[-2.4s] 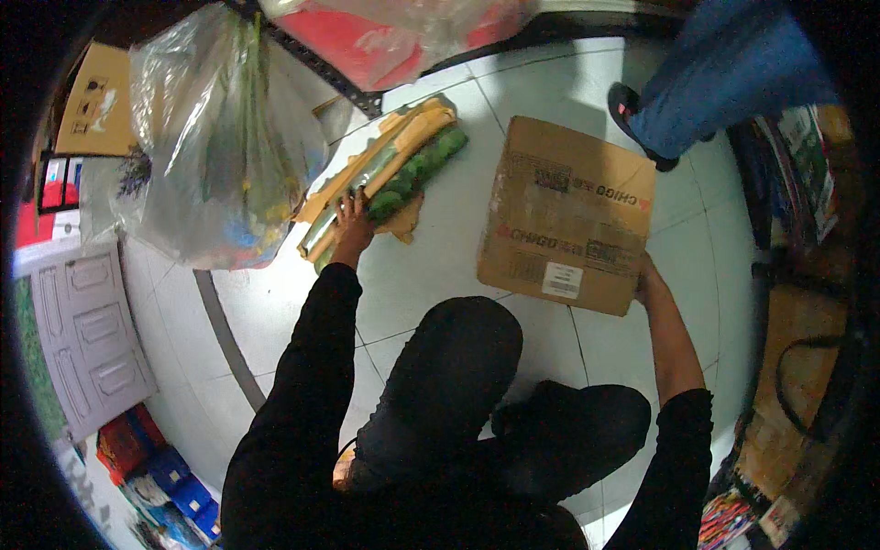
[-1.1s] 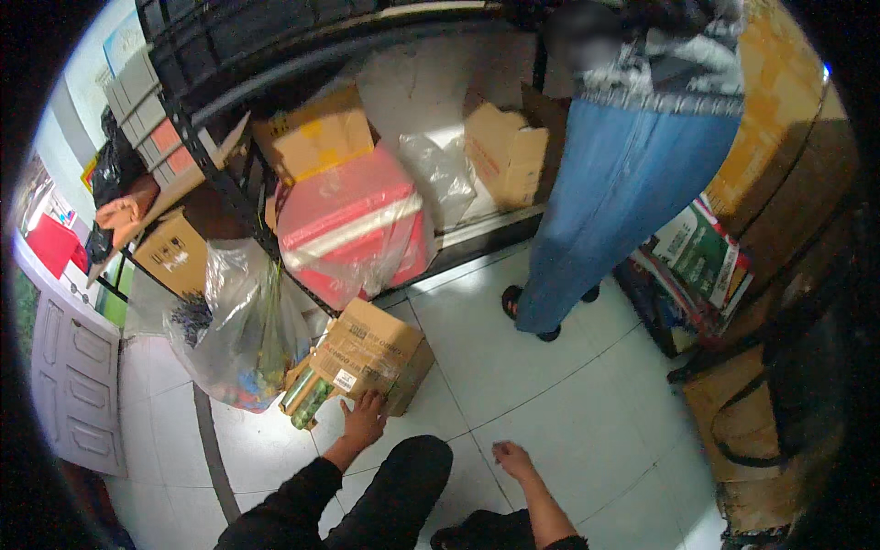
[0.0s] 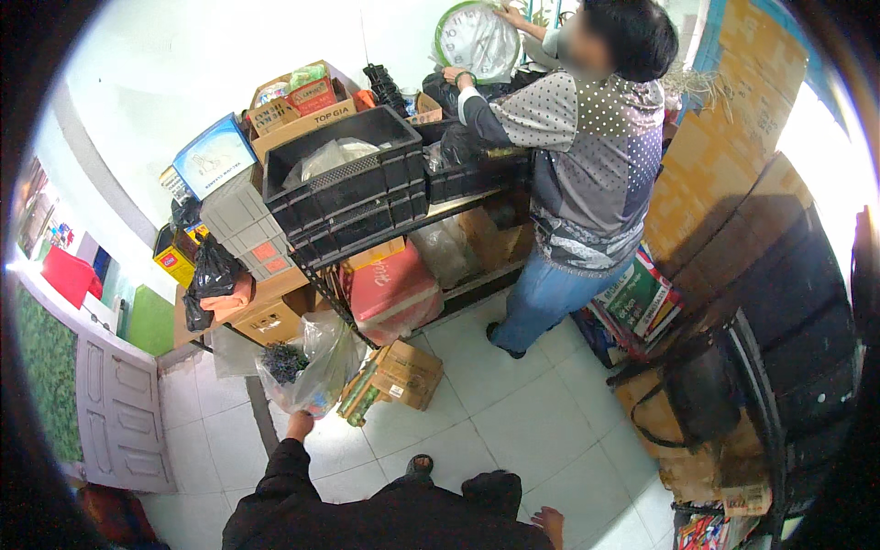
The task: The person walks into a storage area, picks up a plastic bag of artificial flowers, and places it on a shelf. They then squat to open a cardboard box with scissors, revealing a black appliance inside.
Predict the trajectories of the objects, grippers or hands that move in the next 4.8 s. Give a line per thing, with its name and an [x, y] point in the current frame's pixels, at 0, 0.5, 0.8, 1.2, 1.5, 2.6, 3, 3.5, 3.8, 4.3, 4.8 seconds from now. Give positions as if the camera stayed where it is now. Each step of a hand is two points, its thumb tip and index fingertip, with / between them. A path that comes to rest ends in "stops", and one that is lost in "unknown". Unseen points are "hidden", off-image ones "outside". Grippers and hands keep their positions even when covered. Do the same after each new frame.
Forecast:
left hand: [316, 416]/[316, 418] [423, 449]/[422, 447] [424, 432]/[420, 433] [425, 440]/[424, 442] [404, 448]/[403, 449] [411, 491]/[411, 491] [401, 466]/[400, 464] [378, 392]/[374, 390] [380, 372]/[377, 374] [388, 398]/[384, 401] [386, 395]/[383, 397]
right hand: [544, 511]/[540, 511] [591, 449]/[591, 449] [601, 427]/[601, 426] [539, 435]/[538, 432] [556, 434]/[559, 433] [558, 464]/[558, 463] [511, 456]/[511, 453] [421, 377]/[419, 368] [422, 351]/[425, 340] [411, 362]/[414, 353] [413, 361]/[416, 350]

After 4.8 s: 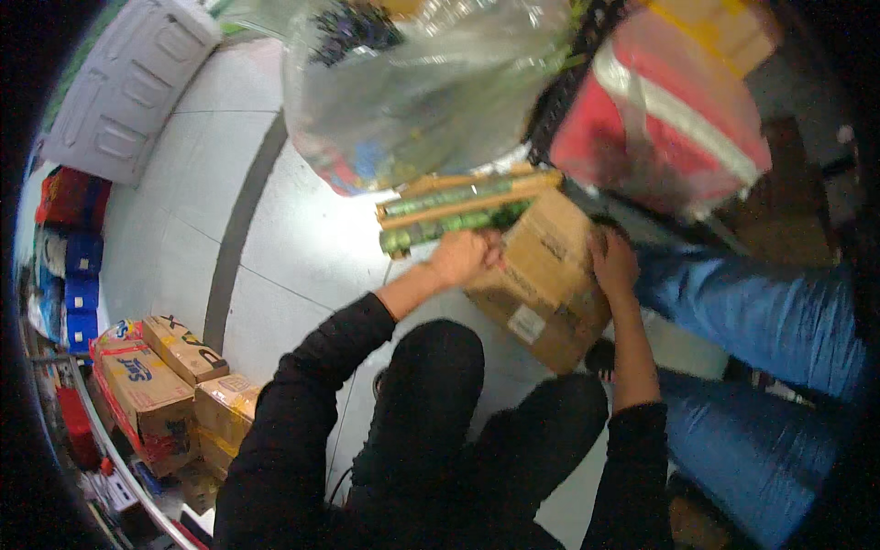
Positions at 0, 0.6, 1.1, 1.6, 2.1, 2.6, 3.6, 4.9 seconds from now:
brown CHIGO cardboard box: [542, 282] [544, 284] [553, 298] [550, 289] [541, 296] [546, 295] [543, 293] [541, 281]
left hand: [499, 254]/[488, 251] [506, 257]/[493, 251] [497, 258]/[487, 254] [535, 175]/[547, 185] [528, 211]/[548, 196] [539, 208]/[551, 199] [503, 259]/[509, 248] [531, 243]/[523, 208]
right hand: [594, 242]/[608, 229] [592, 239]/[606, 229] [540, 232]/[527, 216] [545, 229]/[528, 214] [540, 240]/[519, 228] [531, 239]/[515, 226] [537, 240]/[518, 224] [627, 288]/[611, 289]

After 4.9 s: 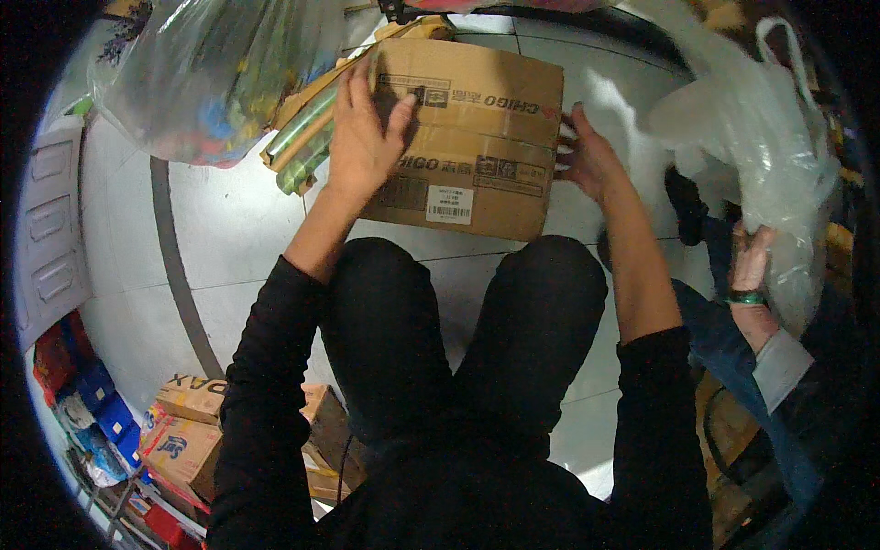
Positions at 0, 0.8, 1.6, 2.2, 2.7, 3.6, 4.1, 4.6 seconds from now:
brown CHIGO cardboard box: [461, 137] [385, 127] stops
left hand: [406, 98]/[375, 64] [271, 106]/[280, 107] [276, 102]/[281, 106] [276, 103]/[278, 106] [282, 101]/[286, 102] stops
right hand: [576, 104]/[557, 114] [458, 110]/[451, 91] [442, 101]/[445, 98] [440, 99]/[443, 96] [440, 93]/[444, 90] [441, 94]/[447, 95] [452, 100]/[453, 91] [443, 104]/[453, 97]

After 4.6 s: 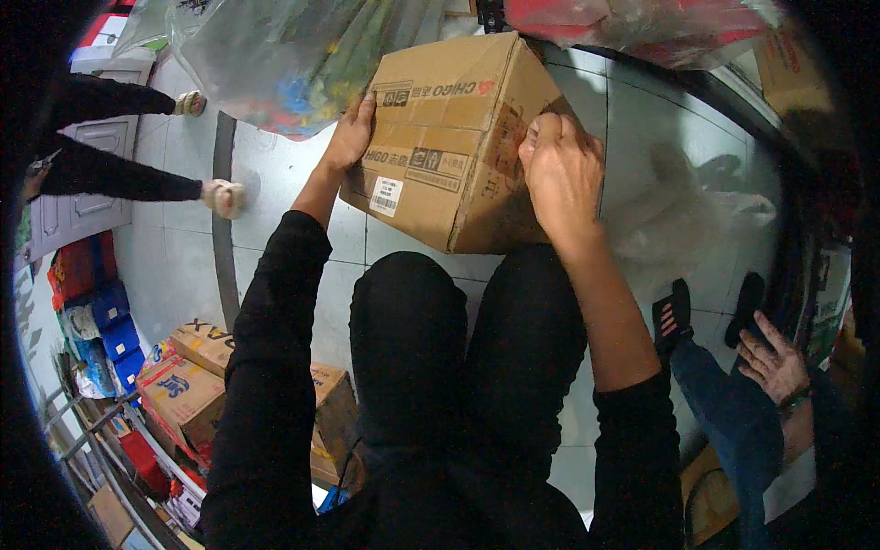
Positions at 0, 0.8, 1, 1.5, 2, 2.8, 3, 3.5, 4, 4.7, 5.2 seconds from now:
brown CHIGO cardboard box: [465, 144] [464, 144] [475, 135] [540, 194] [540, 194] [559, 175] [544, 168] [564, 177] [564, 175] [558, 171] [554, 170]
silver metal scissors: hidden [295, 155] [295, 155] [430, 154] [610, 160] [599, 313] [599, 308] [607, 315] [598, 293] [624, 273] [616, 293]
left hand: [370, 93]/[368, 93] [382, 103]/[376, 93] [389, 114]/[384, 104] [425, 91]/[462, 95] [664, 113]/[676, 120] [612, 105]/[586, 78] [563, 86]/[590, 59] [615, 98]/[582, 77] [611, 90]/[579, 77] [608, 96]/[572, 81] [601, 93]/[564, 80]
right hand: [530, 139]/[542, 134] [544, 117]/[554, 103] [387, 155]/[378, 98] [531, 138]/[506, 108] [658, 223]/[677, 165] [668, 337]/[596, 311] [673, 322]/[594, 304] [689, 346]/[595, 315] [654, 313]/[606, 284] [680, 290]/[624, 263] [689, 312]/[616, 296]

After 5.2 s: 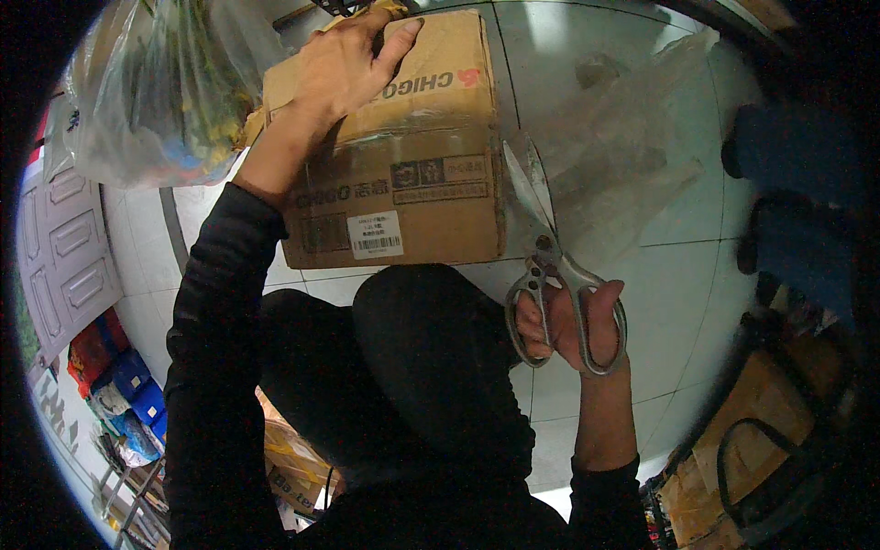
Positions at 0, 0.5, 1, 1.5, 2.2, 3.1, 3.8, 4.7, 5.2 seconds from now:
brown CHIGO cardboard box: [390, 143] [392, 140] [393, 156] [392, 156] [409, 118] [414, 106] [416, 105] [409, 108] [390, 127]
silver metal scissors: [553, 258] [543, 215] [575, 216] [580, 103] [588, 80] [569, 167] [576, 118] [562, 101] [501, 231]
left hand: [419, 26]/[389, 32] [426, 25]/[389, 35] [429, 37]/[400, 30] [319, 97]/[295, 74] [319, 183]/[302, 200] [336, 48]/[308, 31] [334, 53]/[304, 38] [331, 62]/[305, 51] [329, 150]/[285, 100]
right hand: [633, 279]/[525, 272] [611, 225]/[523, 225] [604, 243]/[560, 229] [537, 110]/[581, 93] [555, 86]/[590, 63] [606, 166]/[561, 176] [616, 90]/[565, 121] [597, 58]/[546, 100] [533, 194]/[471, 237]

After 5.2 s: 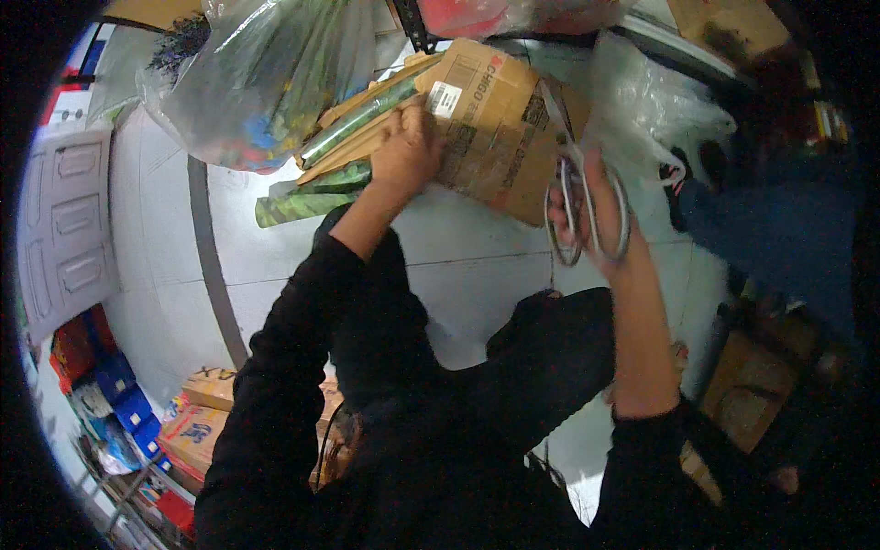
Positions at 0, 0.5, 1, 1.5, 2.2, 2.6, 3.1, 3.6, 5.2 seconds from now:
silver metal scissors: [577, 168] [473, 283] [471, 281] [470, 266] [479, 244] [478, 245] [483, 242] [484, 223] [479, 233]
left hand: [452, 137]/[418, 100] [453, 170]/[464, 129] [456, 180]/[475, 147] [461, 179]/[485, 170] [463, 191]/[483, 160] [466, 181]/[486, 151] stops
right hand: [593, 151]/[559, 176] [469, 286]/[469, 277] [478, 279]/[466, 285] [477, 264]/[462, 267] [465, 235]/[471, 244] [460, 234]/[473, 249] [477, 224]/[470, 246] [483, 204]/[476, 228] [498, 203]/[476, 233]

